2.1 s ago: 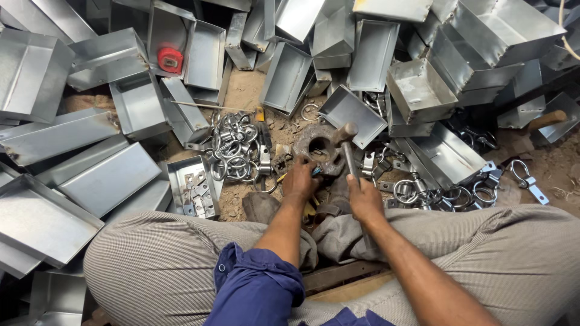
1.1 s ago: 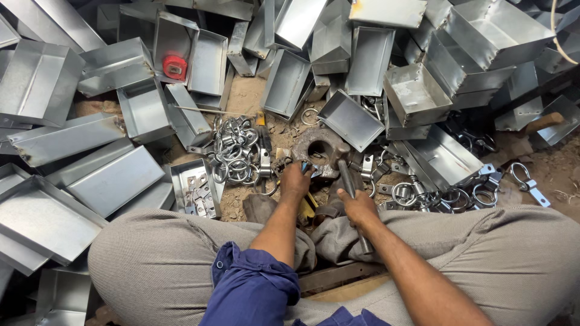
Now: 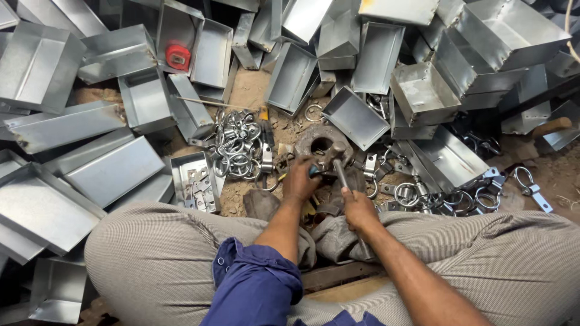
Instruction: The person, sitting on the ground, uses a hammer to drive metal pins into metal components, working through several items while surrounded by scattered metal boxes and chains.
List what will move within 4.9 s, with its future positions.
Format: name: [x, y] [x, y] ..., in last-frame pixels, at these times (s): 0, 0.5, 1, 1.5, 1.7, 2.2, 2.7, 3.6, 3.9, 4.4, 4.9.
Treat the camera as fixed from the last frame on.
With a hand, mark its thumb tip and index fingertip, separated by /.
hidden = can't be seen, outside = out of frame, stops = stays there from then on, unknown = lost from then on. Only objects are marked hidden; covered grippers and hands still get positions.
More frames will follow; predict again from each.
hammer with metal handle: [342, 177] [348, 171] [332, 178] [341, 176] [353, 169] [389, 151] [391, 145] [391, 144] [390, 143] [388, 144] [368, 158]
steel punch with blue mark: [314, 169] [313, 162] [279, 164] [307, 174] [312, 171] [337, 148] [330, 130] [337, 127] [337, 128] [335, 134] [332, 146]
left hand: [317, 178]/[316, 162] [314, 166]/[313, 157] [288, 158]/[282, 163] [316, 181]/[307, 166] [312, 179]/[312, 164] [344, 153]/[335, 146] [338, 129]/[338, 123] [356, 135]/[346, 130] [355, 134]/[347, 129] [351, 143]/[344, 135] [341, 152]/[344, 145]
right hand: [344, 188]/[344, 205] [348, 183]/[348, 202] [336, 196]/[344, 206] [341, 188]/[346, 198] [348, 180]/[347, 197] [371, 166]/[366, 183] [371, 162]/[367, 179] [371, 162]/[367, 178] [369, 164]/[365, 177] [370, 163]/[365, 177] [365, 176]/[369, 191]

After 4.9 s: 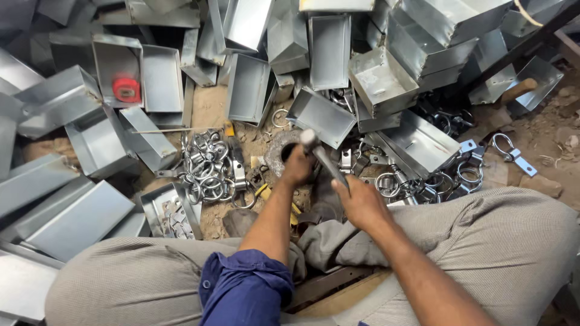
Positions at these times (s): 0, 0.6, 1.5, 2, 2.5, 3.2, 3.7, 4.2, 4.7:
hammer with metal handle: [330, 167] [355, 143] [320, 183] [341, 172] [357, 178] [332, 203] [304, 199] stops
steel punch with blue mark: [305, 152] [305, 150] [295, 163] [287, 164] [298, 160] [236, 191] [248, 178] [135, 182] [57, 325]
small metal latch plate with hole: hidden hidden hidden [328, 187] [328, 187] [316, 188] hidden hidden hidden
left hand: [316, 156]/[317, 148] [319, 151]/[321, 147] [308, 167]/[305, 162] [300, 163]/[299, 160] [300, 145]/[308, 160] [246, 182]/[246, 200] [254, 179]/[252, 171] [130, 194]/[130, 171] [68, 308]/[71, 300]
right hand: [336, 182]/[344, 195] [358, 162]/[356, 179] [327, 192]/[339, 204] [347, 185]/[347, 199] [361, 192]/[366, 182] [320, 193]/[326, 174] [271, 183]/[249, 198] [177, 204]/[172, 204] [310, 203]/[317, 173]

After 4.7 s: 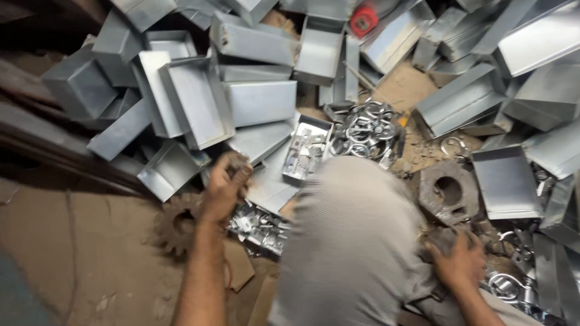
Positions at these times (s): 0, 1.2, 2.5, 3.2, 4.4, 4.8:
hammer with metal handle: [453, 254] [470, 267] [469, 264] [498, 280] outside outside
steel punch with blue mark: [236, 168] [244, 208] hidden hidden hidden hidden
left hand: [253, 166]/[249, 159] [255, 205]/[247, 203] [266, 213]/[257, 216] [260, 203]/[250, 206] [444, 209]/[431, 202] [451, 222]/[443, 210]
right hand: [430, 249]/[459, 232] [458, 257]/[468, 260] [450, 252]/[464, 260] [467, 279]/[472, 273] [530, 285]/[518, 298] [515, 268]/[507, 286]

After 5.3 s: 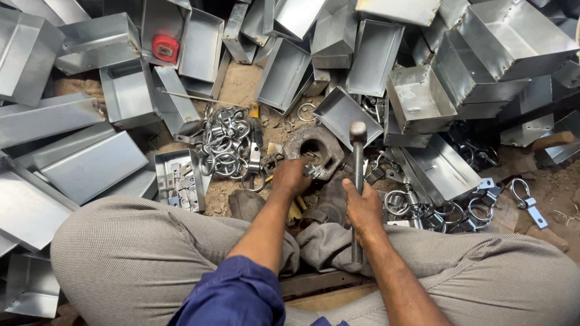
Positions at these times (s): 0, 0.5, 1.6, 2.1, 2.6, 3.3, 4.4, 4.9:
hammer with metal handle: [358, 168] [352, 171] [356, 150] [334, 182] [348, 170] [342, 172] stops
steel punch with blue mark: hidden hidden [286, 190] [285, 166] [301, 158] [292, 189] hidden hidden
left hand: [307, 178]/[313, 159] [314, 169]/[304, 159] [276, 150]/[270, 155] [284, 155]/[279, 156] [318, 166]/[308, 162] [296, 168]/[293, 167] [313, 176]/[309, 167] [310, 177]/[312, 161]
right hand: [346, 180]/[349, 195] [341, 184]/[347, 200] [359, 173]/[349, 191] [338, 183]/[338, 204] [347, 175]/[344, 195] [340, 176]/[337, 195] [338, 178]/[338, 197] [336, 170]/[337, 193]

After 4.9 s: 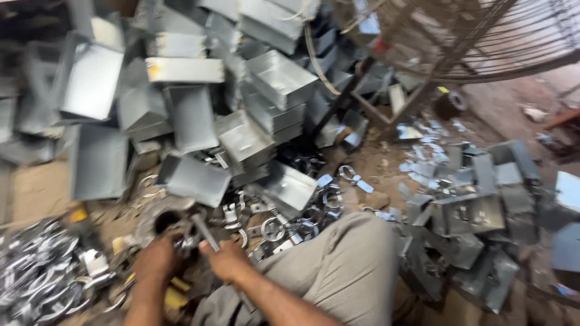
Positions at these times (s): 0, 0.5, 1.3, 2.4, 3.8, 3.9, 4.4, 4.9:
hammer with metal handle: [208, 237] [202, 233] [193, 242] [203, 245] [216, 234] [220, 235] [216, 235] [214, 235]
steel punch with blue mark: hidden [152, 250] hidden hidden [126, 263] [131, 272] [152, 312] [139, 297]
left hand: [182, 256]/[179, 238] [158, 261]/[161, 252] [164, 249]/[149, 252] [186, 248]/[171, 246] [143, 261]/[139, 258] [152, 265]/[149, 262] [189, 272]/[189, 272] [181, 252]/[176, 245]
right hand: [199, 241]/[212, 260] [198, 246]/[208, 266] [185, 252]/[200, 272] [208, 253]/[218, 272] [224, 241]/[243, 242] [223, 240]/[248, 247] [222, 243]/[246, 253] [221, 237]/[244, 253]

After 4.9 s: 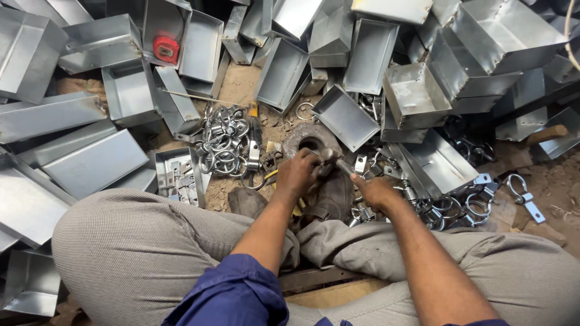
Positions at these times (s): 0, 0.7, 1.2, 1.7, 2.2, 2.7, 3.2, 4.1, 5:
hammer with metal handle: [347, 169] [365, 133] [340, 161] [409, 139] [391, 140] [386, 140] [382, 128] [391, 144] [380, 142]
steel punch with blue mark: [271, 186] [269, 158] [282, 151] [295, 143] [307, 135] [321, 144] [307, 137] [326, 141] [334, 129]
small metal latch plate with hole: hidden [315, 165] [313, 164] [320, 164] [330, 159] [330, 159] hidden hidden hidden
left hand: [318, 168]/[316, 161] [275, 151]/[271, 150] [304, 165]/[297, 152] [317, 175]/[316, 163] [322, 139]/[317, 133] [338, 142]/[332, 131] [319, 147]/[315, 140] [331, 150]/[331, 136] [342, 140]/[340, 126]
right hand: [353, 174]/[364, 199] [373, 146]/[372, 171] [345, 163]/[359, 184] [426, 149]/[405, 182] [401, 152]/[388, 184] [400, 153]/[388, 185] [375, 154]/[372, 165] [378, 169]/[372, 175] [379, 157]/[377, 180]

